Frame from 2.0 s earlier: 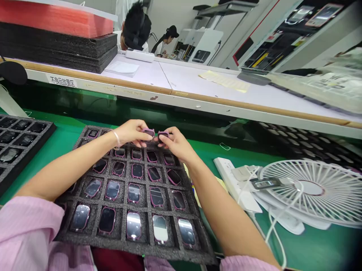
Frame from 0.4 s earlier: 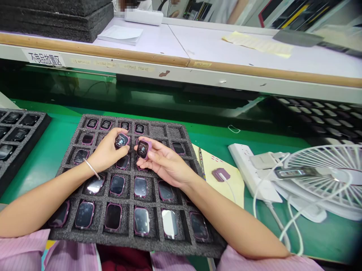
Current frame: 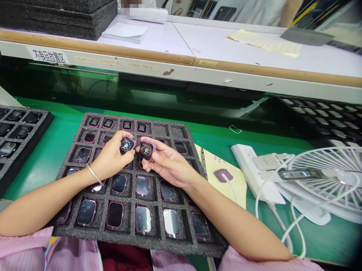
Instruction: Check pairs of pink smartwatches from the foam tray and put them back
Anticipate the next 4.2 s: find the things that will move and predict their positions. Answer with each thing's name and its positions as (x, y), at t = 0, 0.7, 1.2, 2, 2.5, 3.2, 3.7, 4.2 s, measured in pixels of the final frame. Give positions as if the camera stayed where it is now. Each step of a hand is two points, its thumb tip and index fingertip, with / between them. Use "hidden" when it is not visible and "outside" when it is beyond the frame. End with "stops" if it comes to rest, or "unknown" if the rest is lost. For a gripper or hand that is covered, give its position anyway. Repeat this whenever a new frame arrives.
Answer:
pink smartwatch: (127, 145) (129, 146) (129, 146) (130, 147) (130, 148) (131, 144) (133, 149) (134, 149)
left hand: (131, 151)/(132, 140) (134, 153)/(135, 142) (133, 154)/(136, 143) (135, 154)/(137, 142) (137, 153)/(137, 142) (132, 132)/(135, 134) (135, 149)/(136, 141) (136, 152)/(137, 142)

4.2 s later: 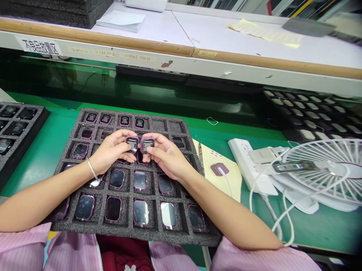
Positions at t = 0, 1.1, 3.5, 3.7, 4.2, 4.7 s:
pink smartwatch: (132, 145) (133, 146) (154, 206) (131, 142) (131, 145) (130, 154)
pink smartwatch: (148, 145) (149, 147) (214, 208) (160, 152) (157, 148) (150, 149)
left hand: (134, 147)/(134, 137) (133, 143)/(136, 138) (170, 247)/(189, 177) (147, 157)/(140, 131) (153, 163)/(137, 138) (146, 163)/(133, 151)
right hand: (143, 149)/(143, 137) (144, 147)/(144, 139) (193, 221)/(203, 164) (157, 180)/(160, 140) (151, 168)/(159, 136) (153, 167)/(151, 137)

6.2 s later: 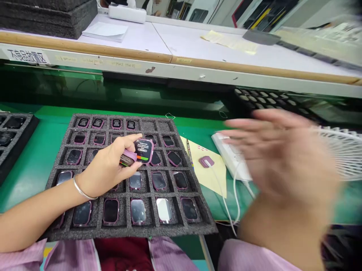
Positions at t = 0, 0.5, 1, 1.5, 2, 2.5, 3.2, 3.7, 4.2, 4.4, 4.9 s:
pink smartwatch: (128, 158) (118, 145) (124, 139) (123, 141) (126, 144) (127, 146) (123, 139) (121, 138) (120, 139) stops
pink smartwatch: (144, 150) (136, 143) (138, 143) (138, 143) (141, 144) (142, 145) (141, 139) (141, 138) (141, 140) stops
left hand: (136, 161)/(133, 155) (131, 152)/(123, 142) (129, 149)/(123, 129) (129, 149)/(125, 132) (127, 150)/(127, 135) (127, 147)/(128, 136) (123, 143)/(124, 126) (126, 146)/(121, 127) (128, 146)/(121, 129) (129, 148)/(121, 130) (128, 144)/(121, 132)
right hand: (238, 134)/(204, 123) (139, 136)/(131, 132) (137, 145)/(133, 133) (138, 152)/(135, 134) (137, 149)/(137, 136) (139, 151)/(138, 137) (141, 147)/(138, 130) (140, 147)/(138, 128) (141, 150)/(138, 130) (141, 145)/(138, 131) (141, 149)/(137, 133)

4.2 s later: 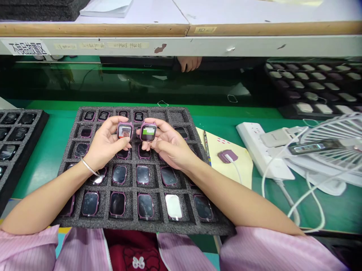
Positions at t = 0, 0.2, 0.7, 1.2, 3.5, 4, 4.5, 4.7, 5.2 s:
pink smartwatch: (125, 132) (126, 131) (125, 133) (128, 135) hidden hidden (112, 132) (123, 133) (125, 132)
pink smartwatch: (148, 132) (149, 133) (148, 135) (150, 137) (135, 133) (140, 132) (145, 131) stops
right hand: (148, 144)/(145, 121) (148, 138)/(145, 122) (148, 142)/(144, 125) (147, 137)/(144, 127) (133, 139)/(129, 128) (144, 140)/(134, 123) (145, 140)/(139, 122) (144, 142)/(138, 123) (143, 143)/(139, 123)

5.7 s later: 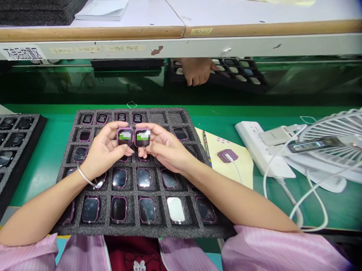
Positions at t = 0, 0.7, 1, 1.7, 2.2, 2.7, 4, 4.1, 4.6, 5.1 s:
left hand: (131, 148)/(126, 127) (130, 146)/(127, 133) (130, 145)/(127, 133) (131, 144)/(128, 134) (130, 148)/(128, 133) (130, 154)/(129, 133) (132, 147)/(127, 134) (130, 140)/(126, 135) (131, 151)/(126, 131) (131, 145)/(128, 131)
right hand: (144, 150)/(137, 127) (140, 146)/(135, 132) (138, 145)/(135, 133) (138, 147)/(135, 134) (138, 149)/(135, 131) (140, 145)/(136, 131) (139, 139)/(137, 134) (140, 138)/(138, 134) (138, 150)/(138, 129) (137, 145)/(138, 131)

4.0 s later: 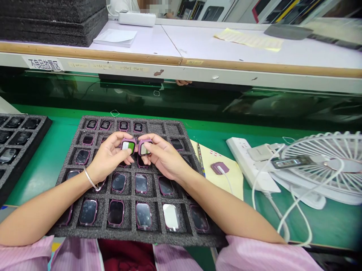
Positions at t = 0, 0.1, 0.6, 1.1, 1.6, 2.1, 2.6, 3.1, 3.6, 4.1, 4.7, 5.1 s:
pink smartwatch: (128, 146) (127, 148) (128, 144) (129, 145) (130, 144) (128, 142) (131, 143) (130, 147) (122, 144) (135, 136) (148, 132) (155, 130)
pink smartwatch: (145, 148) (145, 148) (145, 145) (146, 145) (145, 145) (142, 143) (144, 144) (144, 145) (144, 144) (172, 122) (176, 126) (173, 130)
left hand: (134, 152)/(130, 139) (133, 145)/(128, 140) (133, 156)/(129, 137) (133, 150)/(131, 137) (134, 150)/(131, 136) (130, 147)/(130, 130) (135, 155)/(134, 130) (129, 142)/(132, 137) (136, 146)/(128, 136) (144, 146)/(143, 130) (164, 128)/(157, 112) (86, 141)/(80, 139)
right hand: (141, 144)/(139, 140) (142, 144)/(139, 140) (139, 155)/(140, 136) (139, 150)/(140, 138) (141, 149)/(139, 136) (139, 152)/(138, 133) (141, 154)/(140, 135) (146, 140)/(138, 135) (145, 141)/(141, 132) (165, 131)/(167, 117) (173, 128)/(171, 113) (126, 142)/(120, 138)

